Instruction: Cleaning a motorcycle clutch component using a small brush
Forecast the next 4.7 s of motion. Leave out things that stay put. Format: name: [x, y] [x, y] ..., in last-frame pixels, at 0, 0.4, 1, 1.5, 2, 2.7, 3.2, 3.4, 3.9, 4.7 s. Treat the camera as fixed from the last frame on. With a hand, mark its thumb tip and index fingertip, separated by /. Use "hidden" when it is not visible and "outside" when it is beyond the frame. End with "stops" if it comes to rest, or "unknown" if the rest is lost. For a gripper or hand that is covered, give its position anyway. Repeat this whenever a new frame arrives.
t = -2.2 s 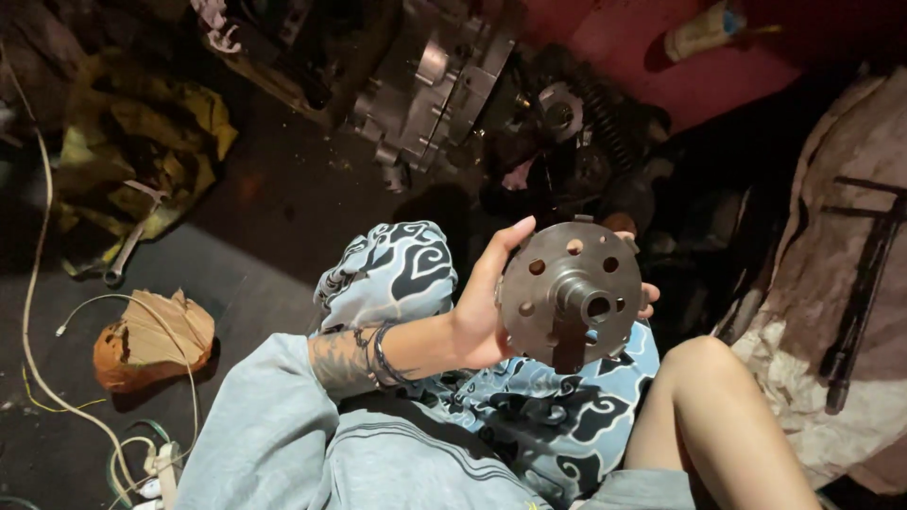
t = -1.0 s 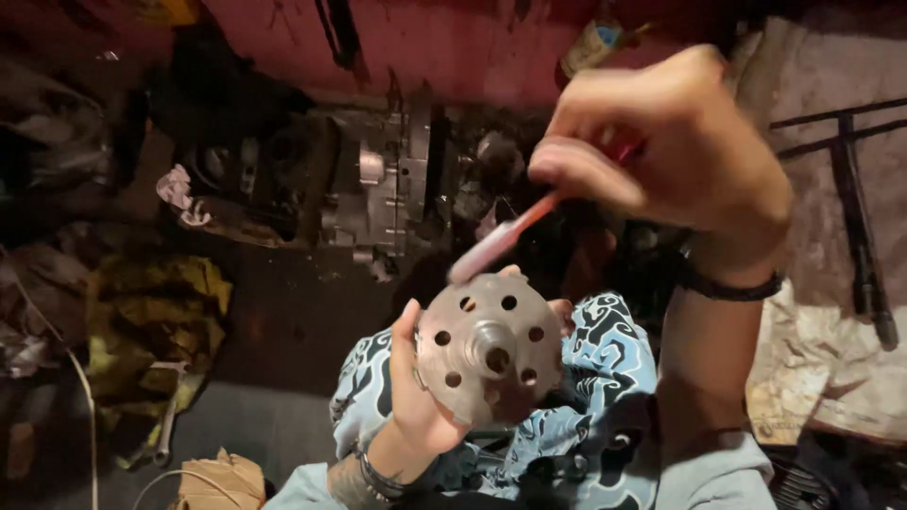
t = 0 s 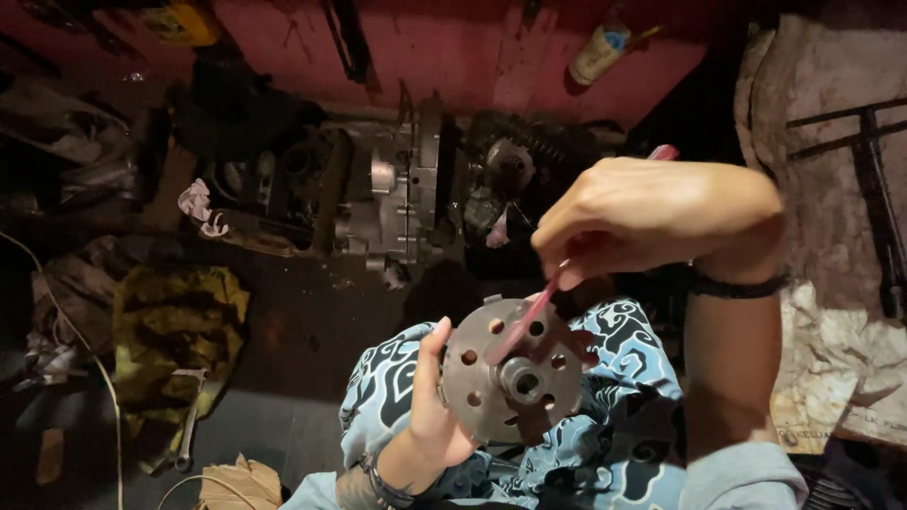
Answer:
round metal clutch plate with holes: [512, 371] [510, 369] [508, 369] [500, 362] [504, 368] [506, 369] [500, 370] [503, 371] [487, 356] [495, 366]
red toothbrush: [574, 256] [557, 251] [560, 252] [588, 223] [564, 237] [553, 262] [578, 235] [588, 251] [574, 316] [601, 315]
left hand: [447, 324]/[523, 311] [445, 324]/[512, 312] [442, 327]/[509, 315] [428, 323]/[507, 310] [437, 326]/[517, 300] [433, 329]/[509, 315] [431, 323]/[531, 295] [437, 324]/[531, 295] [415, 320]/[500, 284] [419, 329]/[510, 285]
right hand: [574, 296]/[570, 280] [558, 290]/[552, 271] [554, 300]/[554, 275] [595, 256]/[587, 237] [568, 268]/[550, 254] [554, 301]/[555, 285] [580, 270]/[577, 251] [581, 290]/[585, 277] [571, 334]/[564, 312] [600, 329]/[598, 307]

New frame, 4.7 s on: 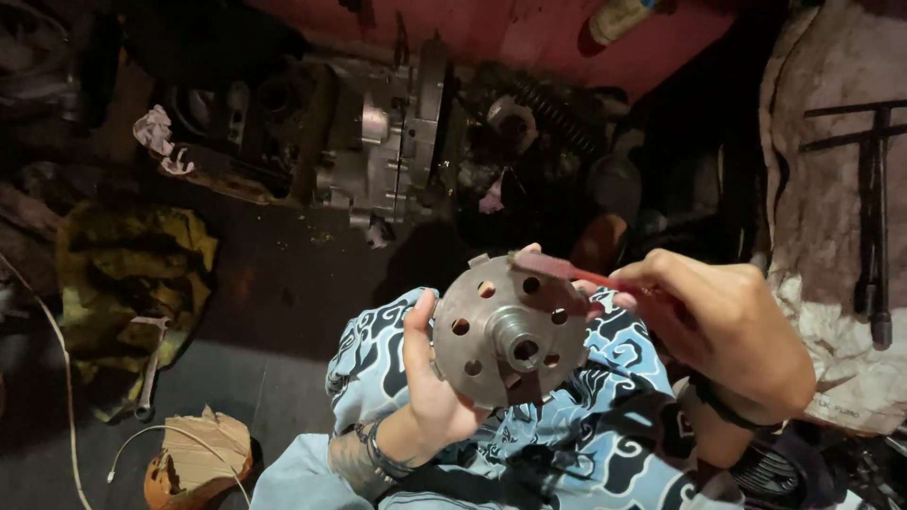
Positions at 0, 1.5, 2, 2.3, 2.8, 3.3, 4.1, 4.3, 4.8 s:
round metal clutch plate with holes: [509, 331] [511, 331] [512, 331] [517, 334] [529, 352] [528, 356] [530, 353] [511, 339] [499, 338]
red toothbrush: [624, 288] [636, 293] [634, 298] [635, 305] [630, 335] [647, 319] [654, 325] [646, 348] [646, 367]
left hand: [434, 288]/[529, 251] [432, 297]/[515, 280] [436, 292]/[527, 254] [441, 288]/[536, 255] [451, 306]/[551, 266] [439, 328]/[525, 301] [448, 318]/[547, 283] [433, 302]/[528, 257] [416, 301]/[516, 251]
right hand: [620, 302]/[621, 280] [630, 309]/[632, 284] [630, 316]/[630, 295] [631, 323]/[635, 302] [636, 350]/[638, 336] [645, 338]/[647, 314] [649, 352]/[653, 326] [662, 374]/[655, 344] [650, 387]/[654, 369]

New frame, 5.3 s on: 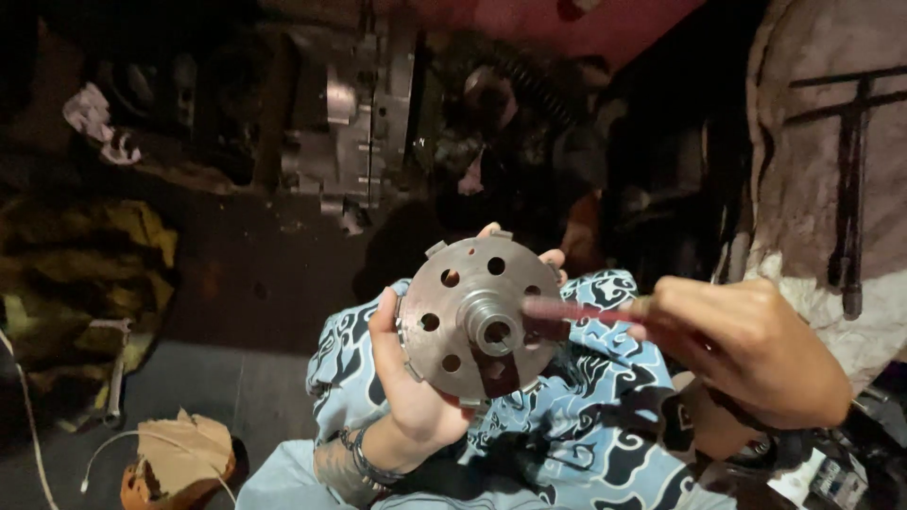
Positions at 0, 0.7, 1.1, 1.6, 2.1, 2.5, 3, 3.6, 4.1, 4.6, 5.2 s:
round metal clutch plate with holes: [482, 319] [489, 316] [484, 315] [489, 318] [496, 322] stops
red toothbrush: [635, 316] [641, 321] [625, 336] [640, 291] [626, 289] [631, 279] [624, 293] [621, 300] [626, 288] [632, 278] [629, 287]
left hand: [402, 282]/[503, 225] [407, 284]/[501, 230] [401, 286]/[490, 229] [407, 283]/[503, 230] [416, 285]/[517, 236] [411, 286]/[504, 239] [419, 283]/[515, 233] [418, 283]/[512, 231] [419, 285]/[524, 238] stops
right hand: [643, 338]/[669, 337] [613, 339]/[604, 327] [617, 353]/[613, 342] [638, 311]/[636, 289] [624, 312]/[617, 283] [635, 292]/[623, 271] [619, 315]/[611, 289] [619, 322]/[611, 302] [616, 309]/[616, 287] [625, 296]/[623, 271] [621, 307]/[616, 282]

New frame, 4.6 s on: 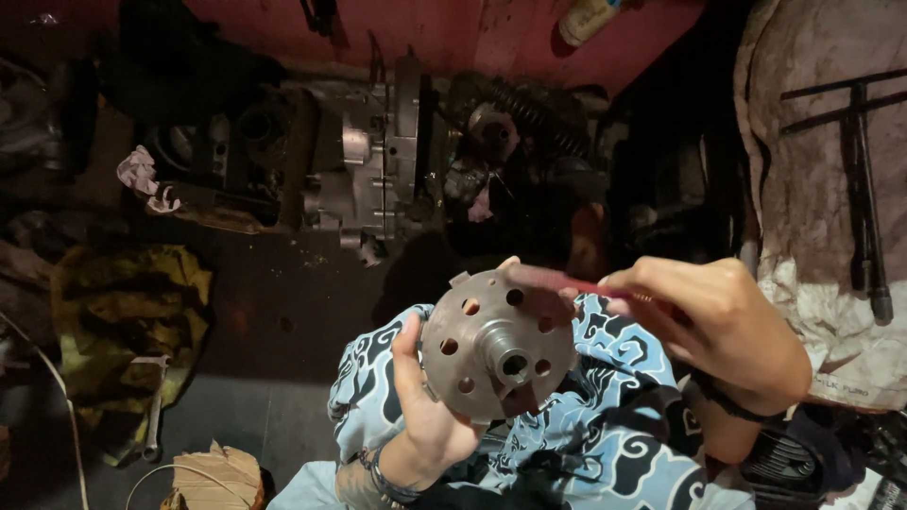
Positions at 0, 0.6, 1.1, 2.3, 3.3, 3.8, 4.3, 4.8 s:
red toothbrush: [618, 293] [616, 302] [610, 319] [615, 306] [616, 304] [614, 325] [620, 301] [616, 305]
left hand: [416, 311]/[503, 265] [417, 310]/[508, 261] [415, 310]/[510, 259] [417, 314]/[505, 265] [416, 314]/[502, 265] [418, 313]/[512, 261] [413, 321]/[493, 282] [417, 313]/[503, 265]
right hand: [613, 311]/[609, 287] [611, 322]/[604, 299] [608, 339]/[603, 323] [606, 326]/[603, 305] [608, 330]/[607, 304] [610, 343]/[605, 327] [611, 326]/[608, 298] [608, 329]/[606, 303]

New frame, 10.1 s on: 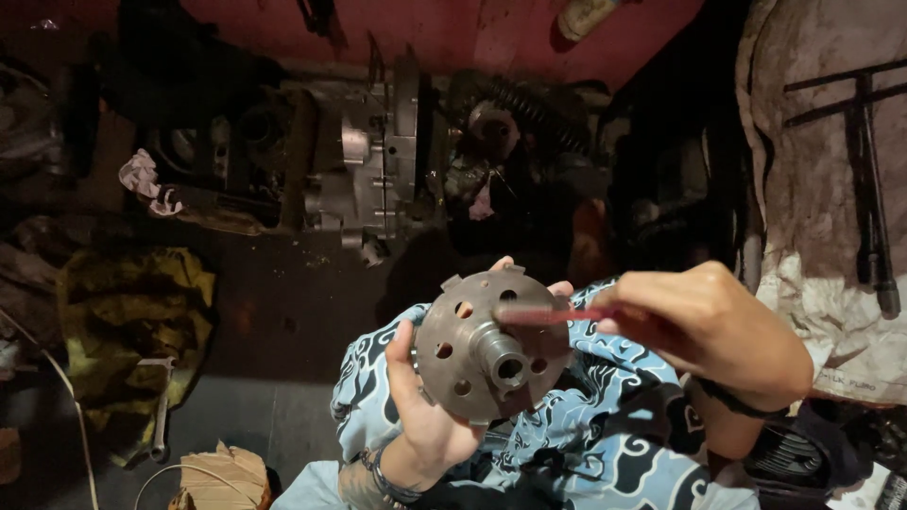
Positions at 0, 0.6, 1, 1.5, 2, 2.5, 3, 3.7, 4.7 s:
round metal clutch plate with holes: [492, 346] [532, 352] [507, 390] [497, 426] [517, 429] [514, 431] [521, 445] [527, 445] [534, 459]
red toothbrush: [609, 315] [612, 319] [590, 395] [721, 491] [682, 449] [632, 444] outside [644, 499] [641, 487]
left hand: [416, 313]/[505, 258] [452, 321]/[531, 287] [446, 354]/[513, 316] [435, 396]/[503, 337] [489, 385]/[540, 351] [445, 384]/[522, 360] [450, 389]/[539, 371] [456, 397]/[540, 368] [448, 463]/[515, 364]
right hand: [604, 331]/[603, 318] [613, 339]/[614, 309] [605, 418]/[589, 401] outside/[724, 502] [739, 467]/[681, 454] [656, 444]/[634, 432] outside/[625, 505] [663, 499]/[643, 491] [676, 497]/[648, 482]

